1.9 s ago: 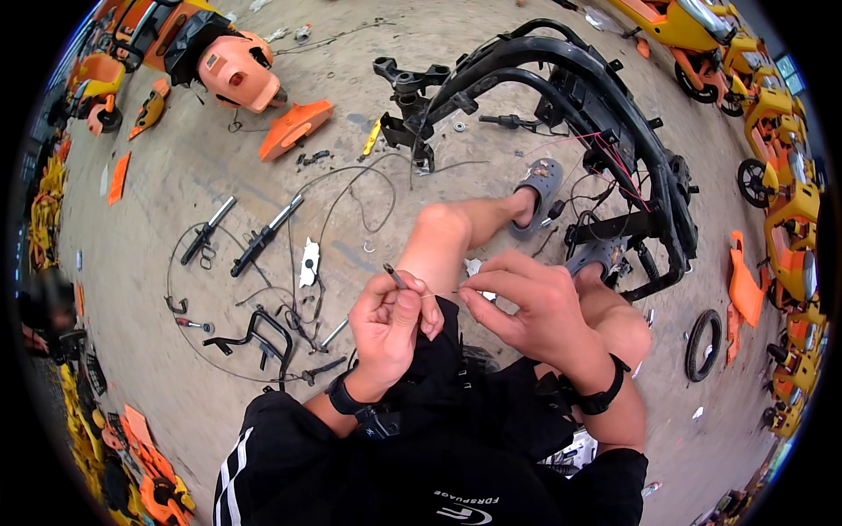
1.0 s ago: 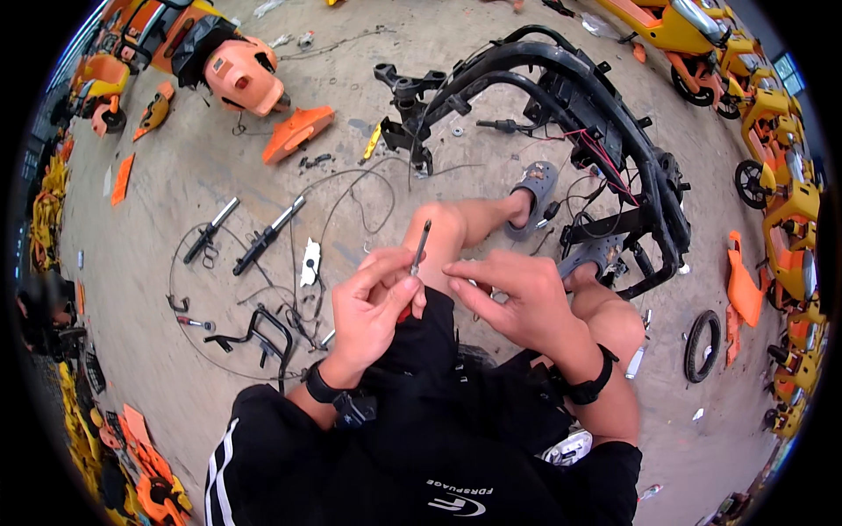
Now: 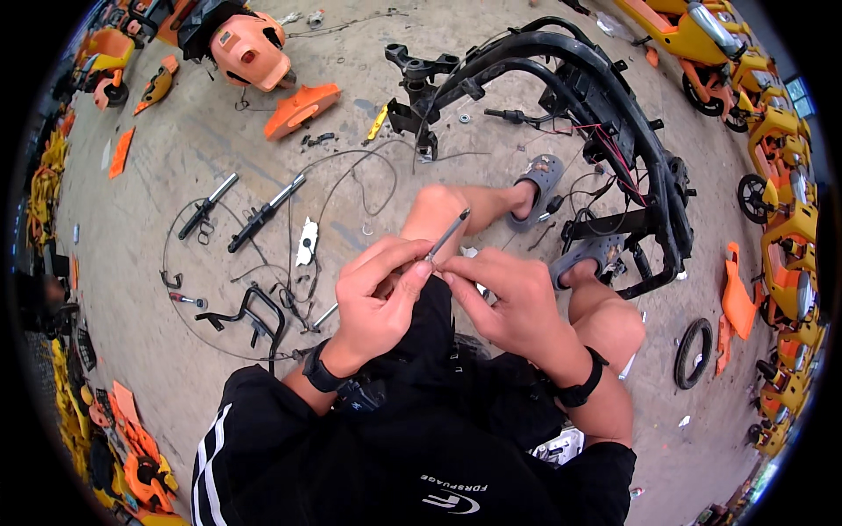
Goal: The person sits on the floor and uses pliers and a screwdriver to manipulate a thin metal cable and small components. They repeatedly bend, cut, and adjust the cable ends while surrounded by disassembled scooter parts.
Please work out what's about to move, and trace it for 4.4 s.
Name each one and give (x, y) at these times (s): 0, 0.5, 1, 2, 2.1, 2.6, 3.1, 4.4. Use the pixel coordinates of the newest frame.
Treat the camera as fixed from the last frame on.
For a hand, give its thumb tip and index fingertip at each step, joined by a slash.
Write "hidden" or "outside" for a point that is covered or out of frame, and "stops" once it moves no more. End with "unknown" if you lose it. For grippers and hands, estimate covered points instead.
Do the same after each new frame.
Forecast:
red-handled screwdriver: (432, 252) (444, 310) (439, 289) (454, 232) (452, 235) (444, 255) (432, 257) (454, 265)
thin metal cable: (438, 271) (452, 296) (450, 282) (455, 248) (454, 250) (490, 239) (466, 251) (490, 246)
left hand: (426, 266)/(428, 247) (438, 319)/(442, 287) (428, 297)/(427, 281) (444, 247)/(454, 236) (442, 252)/(453, 240) (438, 273)/(441, 261) (436, 277)/(439, 262) (449, 285)/(466, 278)
right hand: (455, 281)/(452, 268) (468, 298)/(460, 285) (466, 286)/(466, 277) (470, 261)/(466, 250) (469, 262)/(465, 252) (531, 234)/(532, 216) (487, 265)/(491, 239) (479, 284)/(489, 264)

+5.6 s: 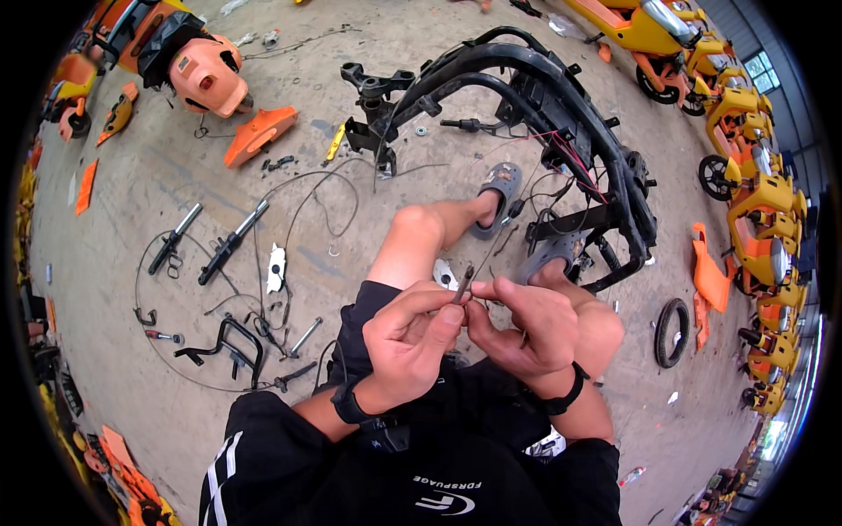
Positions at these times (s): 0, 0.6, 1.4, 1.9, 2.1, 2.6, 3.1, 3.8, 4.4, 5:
red-handled screwdriver: (460, 291) (465, 294) (469, 296) (468, 313) (467, 311) (429, 295) (432, 302) (419, 296) (421, 298) (415, 286)
thin metal cable: (484, 262) (487, 279) (493, 261) (492, 276) (494, 270) (482, 248) (462, 273) (447, 288) (446, 286) (445, 276)
left hand: (453, 314)/(459, 298) (456, 312)/(458, 296) (458, 312)/(461, 294) (456, 327)/(463, 311) (454, 324)/(460, 310) (429, 312)/(433, 305) (430, 318)/(431, 303) (424, 307)/(422, 296) (426, 309)/(421, 296) (419, 303)/(421, 292)
right hand: (475, 299)/(495, 274) (480, 303)/(494, 274) (481, 302)/(498, 269) (479, 318)/(495, 271) (472, 320)/(498, 273) (506, 304)/(530, 268) (464, 308)/(466, 290) (451, 304)/(458, 294) (456, 298)/(461, 286) (454, 292)/(441, 278)

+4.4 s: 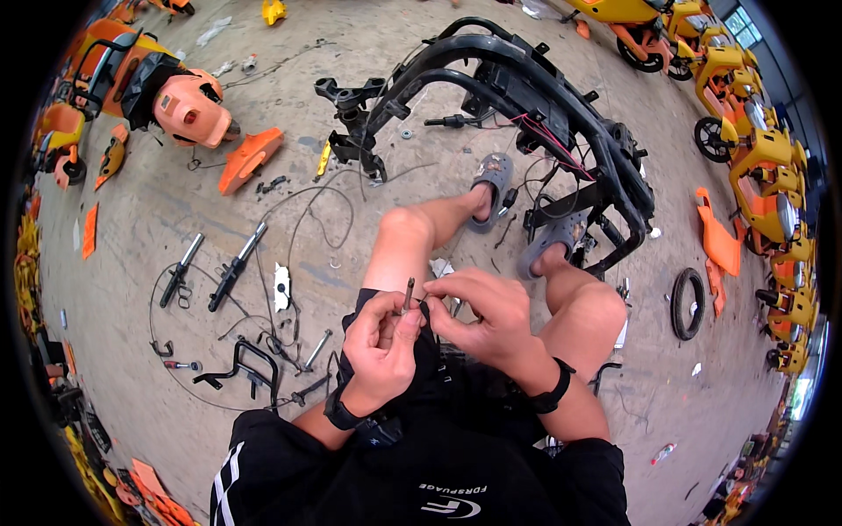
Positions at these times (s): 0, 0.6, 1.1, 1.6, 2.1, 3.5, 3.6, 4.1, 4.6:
thin metal cable: (429, 287) (427, 276) (436, 279) (436, 268) (437, 272) (435, 269) (435, 270) (437, 270) (442, 266)
right hand: (440, 297)/(441, 285) (438, 292)/(424, 279) (437, 296)/(415, 273) (436, 294)/(420, 276) (435, 296)/(420, 279) (437, 279)/(423, 282) (437, 279)/(425, 283) (439, 281)/(429, 288) (441, 286)/(429, 288)

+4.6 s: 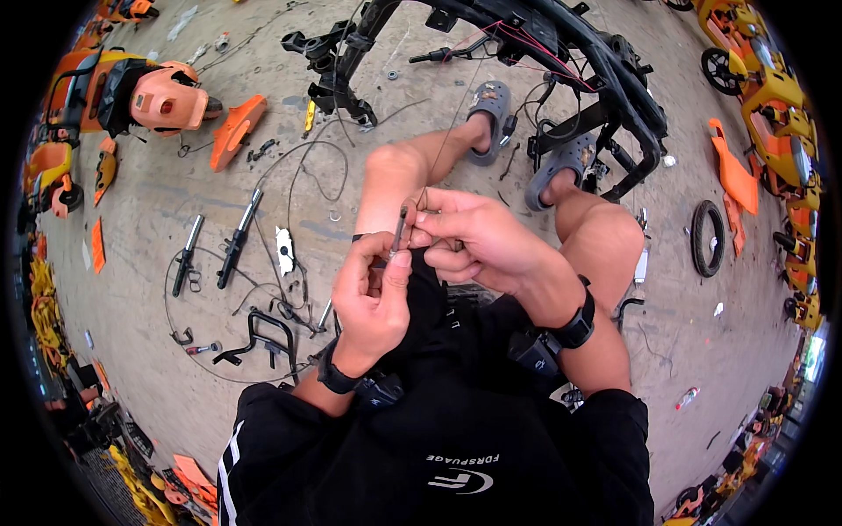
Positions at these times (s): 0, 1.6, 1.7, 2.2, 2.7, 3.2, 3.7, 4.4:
thin metal cable: (422, 197) (407, 232) (406, 234) (407, 229) (408, 218) (410, 228) (401, 231) (437, 187)
right hand: (422, 219)/(409, 223) (426, 233)/(424, 222) (426, 237)/(428, 226) (416, 250)/(419, 233) (402, 256)/(412, 238) (403, 253)/(421, 239) (409, 244)/(423, 227) (433, 233)/(423, 210)

